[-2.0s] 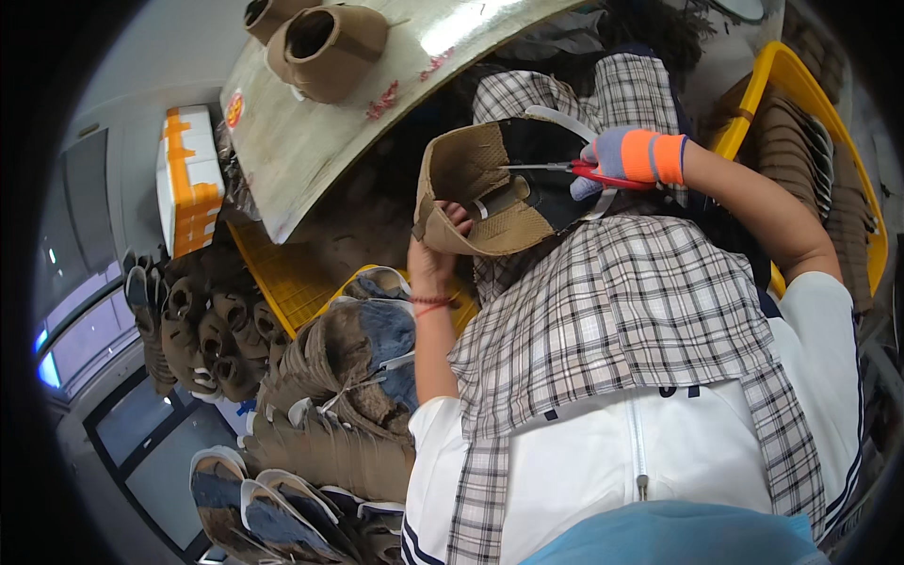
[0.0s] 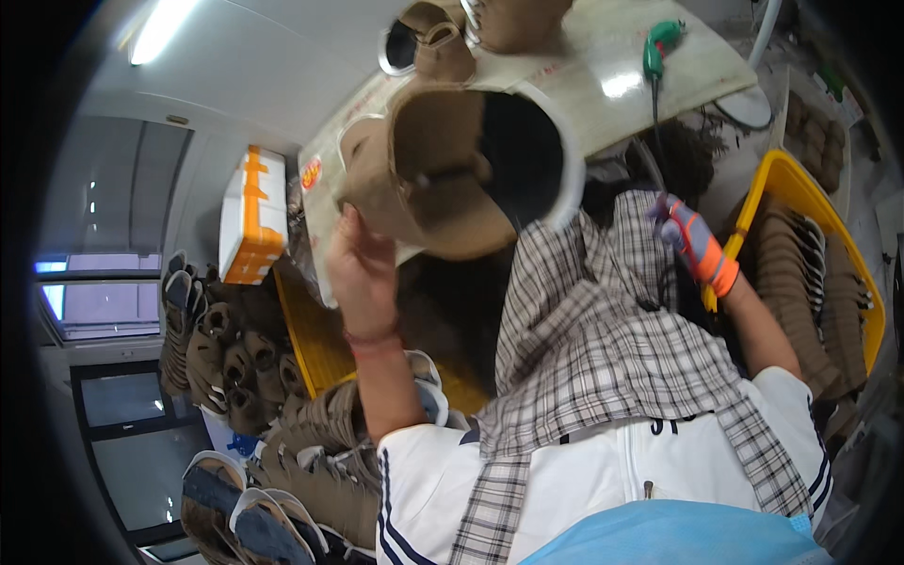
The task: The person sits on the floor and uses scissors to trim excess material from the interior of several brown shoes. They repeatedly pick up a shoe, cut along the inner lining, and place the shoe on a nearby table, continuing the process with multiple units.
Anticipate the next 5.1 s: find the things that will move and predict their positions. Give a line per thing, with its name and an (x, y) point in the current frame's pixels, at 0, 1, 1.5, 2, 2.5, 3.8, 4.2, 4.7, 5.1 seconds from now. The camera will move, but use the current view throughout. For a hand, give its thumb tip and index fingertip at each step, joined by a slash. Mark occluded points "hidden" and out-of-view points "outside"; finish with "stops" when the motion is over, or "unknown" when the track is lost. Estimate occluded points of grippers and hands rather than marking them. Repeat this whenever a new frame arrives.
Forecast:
red-handled scissors: (661, 191) (601, 277) (606, 270) (597, 271) (610, 267) (605, 303) (584, 301) (574, 300) (592, 298)
brown shoe upper: (459, 169) (551, 305) (552, 306) (554, 306) (554, 307) (547, 314) (543, 309) (545, 310) (548, 316)
left hand: (351, 216)/(366, 191) (522, 312)/(518, 292) (520, 314)/(506, 297) (522, 317)/(512, 300) (518, 317)/(514, 306) (526, 356)/(518, 344) (528, 353)/(531, 345) stops
right hand: (650, 218)/(644, 222) (622, 280)/(612, 261) (617, 279)/(611, 255) (612, 274)/(605, 255) (629, 264)/(616, 242) (621, 308)/(617, 286) (604, 299)/(598, 282) (595, 298)/(595, 281) (618, 303)/(609, 277)

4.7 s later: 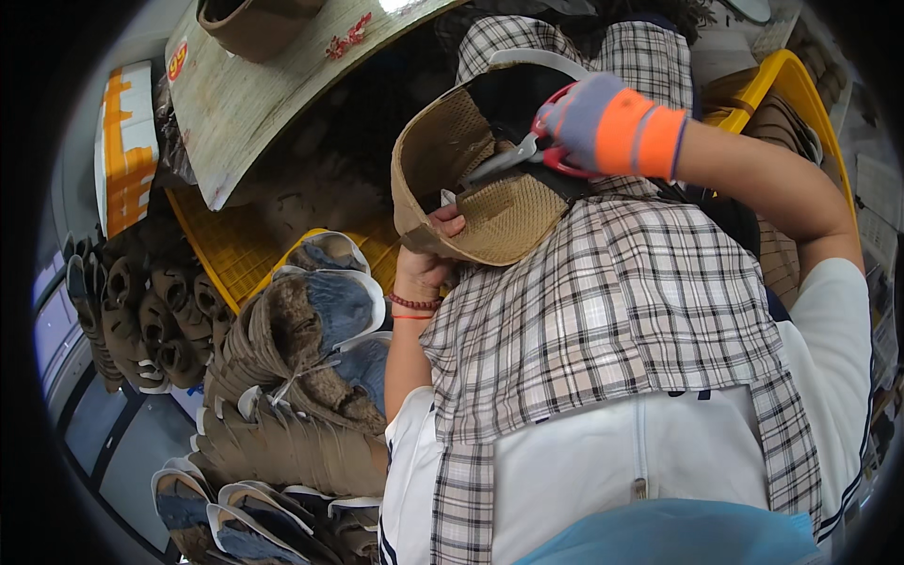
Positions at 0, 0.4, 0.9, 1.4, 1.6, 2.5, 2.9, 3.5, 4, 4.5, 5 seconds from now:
red-handled scissors: (527, 148) (554, 147) (537, 159) (514, 174) (526, 165) (549, 127) (523, 123) (513, 133) (539, 112) (551, 78) (575, 55)
brown shoe upper: (483, 162) (488, 170) (490, 165) (487, 165) (483, 168) (480, 153) (481, 154) (479, 153) (475, 144) (458, 130) (131, 173)
left hand: (464, 221)/(469, 201) (464, 227)/(461, 202) (466, 225)/(469, 199) (462, 224)/(457, 203) (450, 216)/(447, 199) (444, 146)/(434, 121) (429, 143)/(423, 119) (424, 149)/(424, 130) (418, 142)/(419, 119) (397, 183)/(379, 159) (115, 173)/(119, 135)
right hand: (559, 148)/(558, 124) (592, 159)/(579, 121) (568, 184)/(569, 130) (539, 207)/(565, 156) (554, 185)/(577, 154) (555, 148)/(588, 146) (512, 127)/(580, 157) (541, 141)/(570, 151) (560, 141)/(562, 100) (578, 87)/(575, 62) (590, 73)/(596, 55)

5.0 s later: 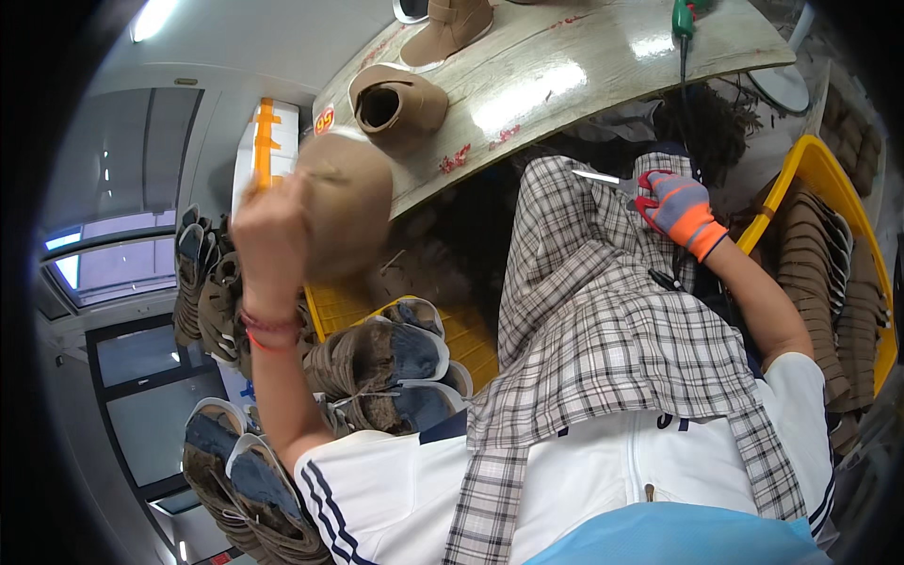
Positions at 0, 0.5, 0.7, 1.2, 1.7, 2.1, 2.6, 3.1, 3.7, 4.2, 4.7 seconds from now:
red-handled scissors: (630, 186) (633, 213) (639, 216) (638, 211) (635, 215) (636, 218) (630, 215) (630, 212) (625, 220) (674, 161) (616, 236)
brown shoe upper: (343, 205) (365, 108) (261, 133) (323, 194) (323, 194) (323, 194) (344, 209) (339, 105) (365, 101) stops
brown shoe upper: (449, 28) (449, 28) (449, 28) (449, 28) (449, 28) (449, 28) (449, 28) (449, 28) (449, 28) (437, 59) (551, 267)
left hand: (302, 192)/(310, 170) (330, 96)/(337, 93) (245, 162)/(247, 142) (319, 119)/(318, 104) (330, 104)/(333, 101) (333, 120)/(334, 122) (318, 211)/(317, 192) (293, 112)/(306, 91) (393, 1)/outside (397, 114)/(403, 92) (481, 308)/(493, 295)
right hand: (641, 201)/(646, 185) (648, 227)/(651, 207) (652, 230)/(658, 209) (651, 228)/(655, 206) (651, 231)/(655, 209) (651, 232)/(654, 210) (646, 228)/(647, 206) (646, 226)/(648, 206) (641, 234)/(646, 214) (662, 197)/(678, 175) (635, 245)/(629, 218)

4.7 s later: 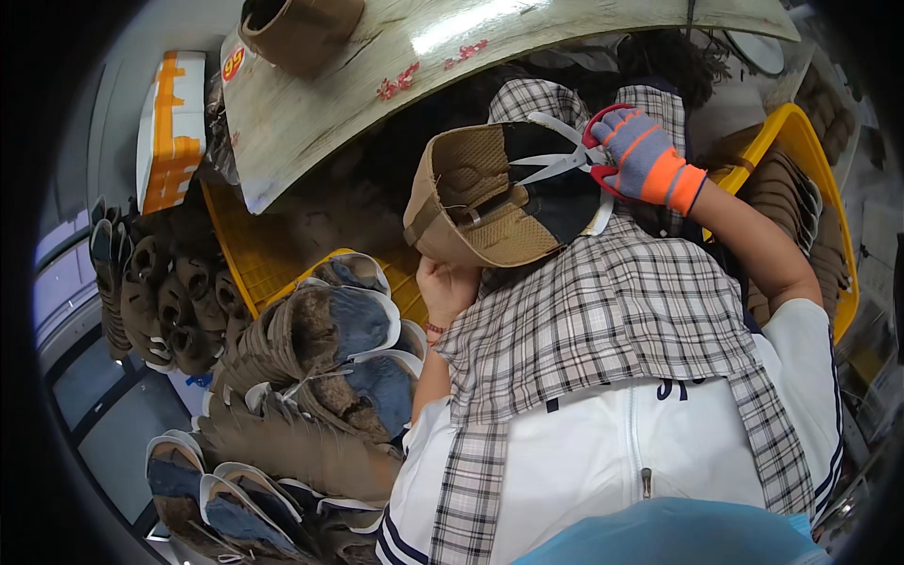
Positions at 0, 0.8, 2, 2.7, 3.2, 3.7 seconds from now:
red-handled scissors: (578, 158) (558, 153) (580, 206) stops
left hand: (430, 244)/(442, 228) (477, 212)/(463, 186) (479, 257)/(469, 233) stops
right hand: (598, 167)/(593, 140) (578, 160)/(575, 128) (603, 210)/(597, 185) (605, 205)/(599, 186) (616, 203)/(603, 183) (612, 206)/(606, 186)

